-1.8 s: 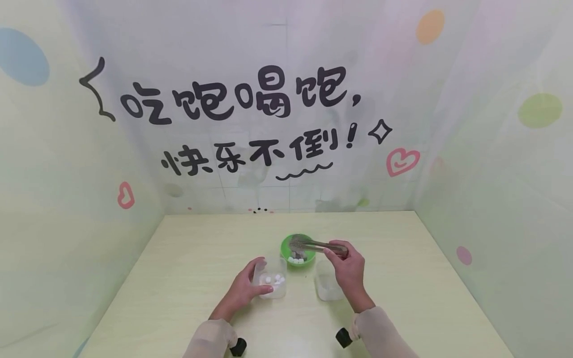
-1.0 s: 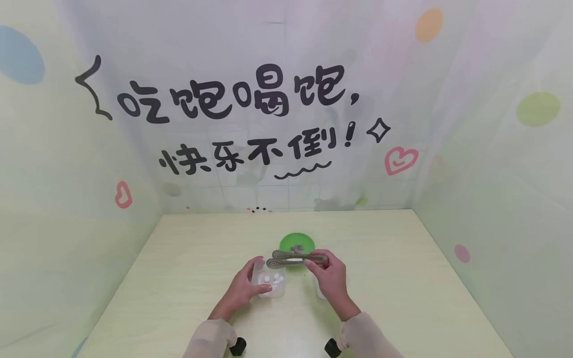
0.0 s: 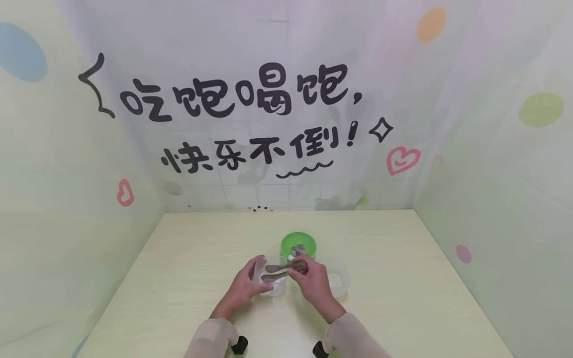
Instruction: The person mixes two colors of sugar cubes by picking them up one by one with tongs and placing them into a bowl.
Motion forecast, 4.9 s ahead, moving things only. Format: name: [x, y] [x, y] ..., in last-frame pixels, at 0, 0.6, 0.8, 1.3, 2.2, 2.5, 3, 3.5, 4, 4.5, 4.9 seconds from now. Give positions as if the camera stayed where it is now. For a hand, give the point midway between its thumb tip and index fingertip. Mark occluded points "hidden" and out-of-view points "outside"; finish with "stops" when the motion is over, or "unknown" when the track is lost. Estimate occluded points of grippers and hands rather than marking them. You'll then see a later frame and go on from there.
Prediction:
metal tongs: [284, 271] [282, 272] [284, 269] [289, 262] [309, 252] [313, 250] [315, 250] [305, 255] [295, 262] [288, 268] [286, 268]
white sugar cube: hidden [265, 276] [265, 272] [268, 264] [285, 250] [292, 247] [302, 260] hidden hidden hidden hidden
right hand: [282, 266] [280, 269] [281, 267] [288, 261] [309, 250] [312, 250] [314, 250] [307, 255] [295, 259] [287, 262] [283, 266]

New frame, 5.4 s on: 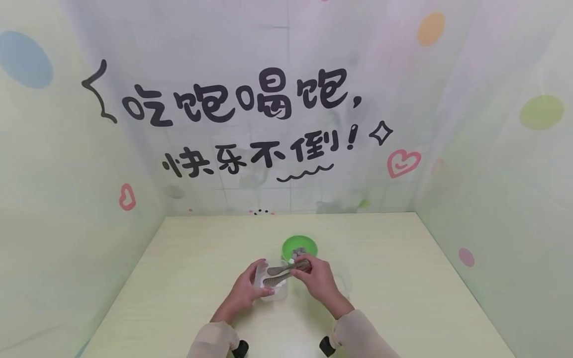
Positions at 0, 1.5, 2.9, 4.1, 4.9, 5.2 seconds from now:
metal tongs: [286, 271] [286, 272] [288, 268] [302, 256] [317, 250] [318, 250]
white sugar cube: hidden [266, 280] [267, 273] [276, 257] [289, 249] [291, 250]
right hand: [285, 267] [284, 268] [288, 265] [304, 254] [317, 250] [319, 250]

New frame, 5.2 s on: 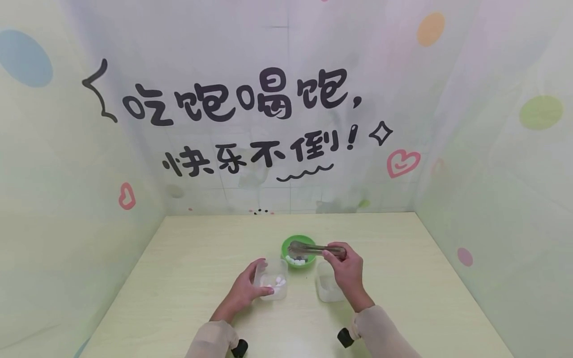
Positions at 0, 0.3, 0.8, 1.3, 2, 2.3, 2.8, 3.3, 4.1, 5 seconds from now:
metal tongs: [317, 250] [317, 250] [303, 258] [292, 268] [287, 272] [287, 273] [289, 269] [295, 261] [307, 249] [320, 240]
white sugar cube: hidden hidden hidden hidden hidden [273, 282] [270, 277] [272, 266] [282, 252] [301, 250]
right hand: [318, 249] [318, 250] [306, 256] [293, 262] [283, 267] [283, 269] [287, 265] [296, 257] [308, 245] [321, 238]

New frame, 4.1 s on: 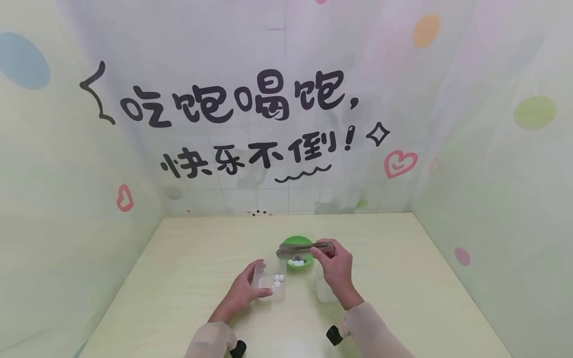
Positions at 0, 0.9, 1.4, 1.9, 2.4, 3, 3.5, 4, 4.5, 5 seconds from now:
metal tongs: [305, 250] [318, 240] [317, 240] [304, 249] [289, 265] [286, 273] [285, 273] [287, 268] [292, 261] [303, 252]
white sugar cube: [280, 253] [299, 251] stops
white sugar cube: hidden hidden hidden hidden hidden hidden [271, 284] [268, 278] [269, 269] [278, 260]
right hand: [306, 246] [318, 238] [317, 238] [305, 247] [289, 260] [282, 268] [280, 270] [284, 263] [293, 256] [304, 248]

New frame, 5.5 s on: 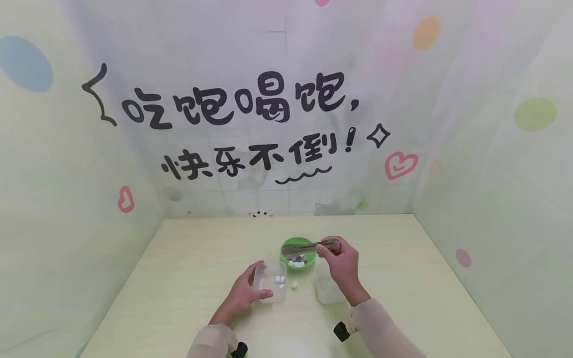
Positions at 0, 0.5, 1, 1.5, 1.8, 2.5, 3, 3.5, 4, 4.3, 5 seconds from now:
metal tongs: [310, 248] [312, 249] [313, 257] [312, 266] [310, 275] [301, 295] [298, 299] [296, 303] [296, 304] [296, 303] [306, 291]
white sugar cube: [295, 284] [295, 284] [295, 284] [295, 284] [295, 284] [295, 284] [295, 284] [295, 284] [271, 318] [271, 317] [279, 303]
right hand: [312, 244] [314, 246] [315, 253] [315, 262] [314, 269] [304, 286] [300, 292] [298, 296] [296, 299] [297, 297] [309, 286]

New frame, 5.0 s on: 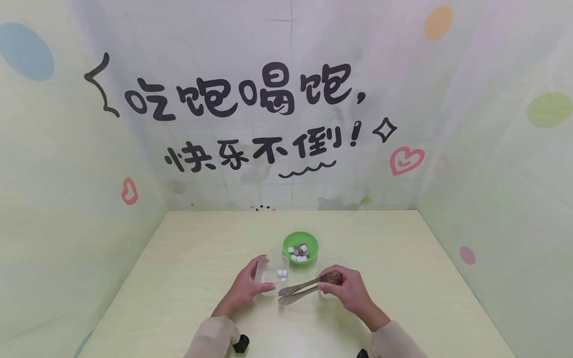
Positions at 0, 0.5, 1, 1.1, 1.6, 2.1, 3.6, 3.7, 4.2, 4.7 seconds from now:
metal tongs: [309, 286] [318, 277] [322, 268] [323, 264] [325, 253] [325, 248] [303, 254] [300, 256] [294, 260] [293, 262]
white sugar cube: [281, 297] [288, 284] [291, 274] [292, 269] [296, 254] [297, 251] hidden hidden hidden hidden
right hand: [311, 281] [322, 272] [325, 265] [326, 262] [329, 251] [328, 247] [305, 250] [303, 251] [293, 256] [290, 255]

